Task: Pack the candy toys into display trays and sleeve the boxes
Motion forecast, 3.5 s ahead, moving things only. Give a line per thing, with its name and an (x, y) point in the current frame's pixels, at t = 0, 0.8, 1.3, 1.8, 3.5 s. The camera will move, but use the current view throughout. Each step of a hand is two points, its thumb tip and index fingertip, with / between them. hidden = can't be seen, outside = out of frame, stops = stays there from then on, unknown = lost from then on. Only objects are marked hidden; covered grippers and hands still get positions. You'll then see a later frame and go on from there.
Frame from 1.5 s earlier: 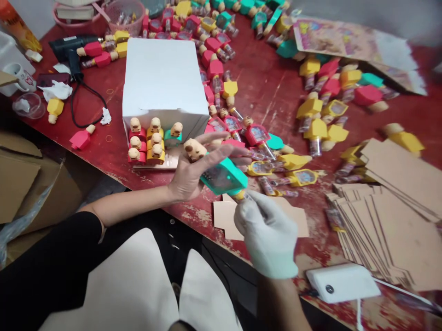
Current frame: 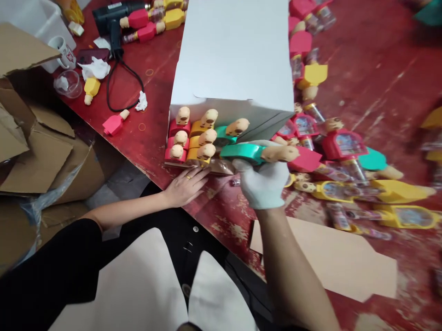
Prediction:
printed display box with white-lined lid: (231, 92) (211, 76) (210, 85) (221, 93) (222, 90)
green bear candy toy: (245, 153) (220, 134) (220, 134) (220, 134) hidden
green bear candy toy: (372, 159) (372, 159) (419, 151) (308, 217) (230, 142)
left hand: (204, 191)/(208, 181) (203, 184)/(207, 176) (202, 184)/(206, 176) (258, 204)/(272, 195) (251, 159)/(273, 113)
right hand: (232, 157)/(237, 149) (282, 143)/(289, 129) (422, 150)/(427, 148) (298, 246)/(294, 214) (397, 183)/(416, 172)

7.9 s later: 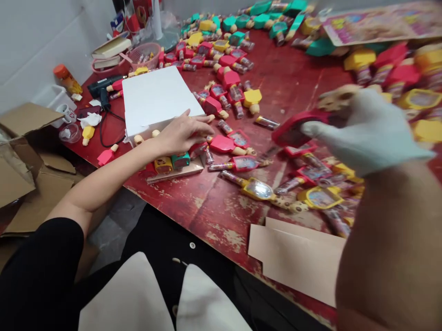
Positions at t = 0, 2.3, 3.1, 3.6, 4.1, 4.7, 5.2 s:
printed display box with white-lined lid: (163, 121) (165, 128) (179, 155) (187, 145) (185, 144) (181, 141) (180, 140)
red bear candy toy: (301, 128) (189, 156) hidden hidden hidden hidden hidden
left hand: (205, 138)/(214, 138) (156, 161)/(130, 134) unknown

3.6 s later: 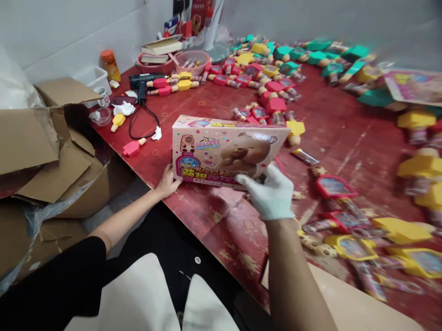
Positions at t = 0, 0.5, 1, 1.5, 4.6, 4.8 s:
printed display box with white-lined lid: (224, 154) (223, 152) (217, 148) (216, 148) (196, 154) (199, 160)
left hand: (182, 179)/(184, 174) (186, 180)/(179, 172) (188, 180)/(193, 174) (187, 178)/(193, 174) (201, 188)/(208, 185) (200, 188)/(208, 186)
right hand: (237, 176)/(245, 176) (237, 170)/(247, 173) (228, 173)/(235, 174) (222, 170)/(229, 170) (184, 158)/(178, 135) (171, 155)/(171, 151)

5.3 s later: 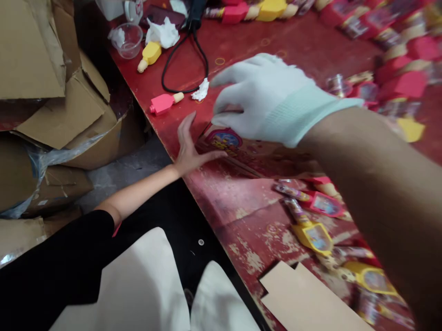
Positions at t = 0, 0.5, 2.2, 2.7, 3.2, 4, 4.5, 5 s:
printed display box with white-lined lid: (259, 143) (302, 135) hidden hidden hidden hidden hidden hidden
left hand: (219, 148)/(208, 124) (217, 143)/(212, 111) outside unknown
right hand: (218, 120)/(218, 112) (286, 180)/(294, 180) outside unknown

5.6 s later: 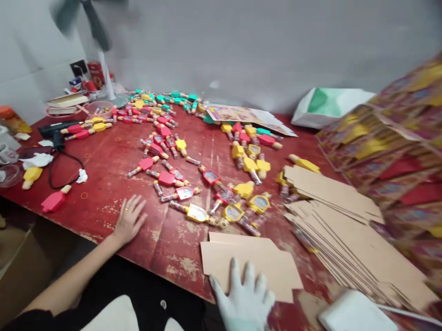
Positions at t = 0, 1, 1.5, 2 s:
flat printed box blank: (245, 116) (245, 116) (245, 116) (249, 98)
left hand: (144, 215)/(146, 201) (130, 156)/(127, 152) (157, 134)/(153, 130) (159, 135)/(154, 131)
right hand: (215, 273)/(235, 260) (256, 222)/(278, 208) (284, 137)/(290, 142) (246, 123)/(258, 127)

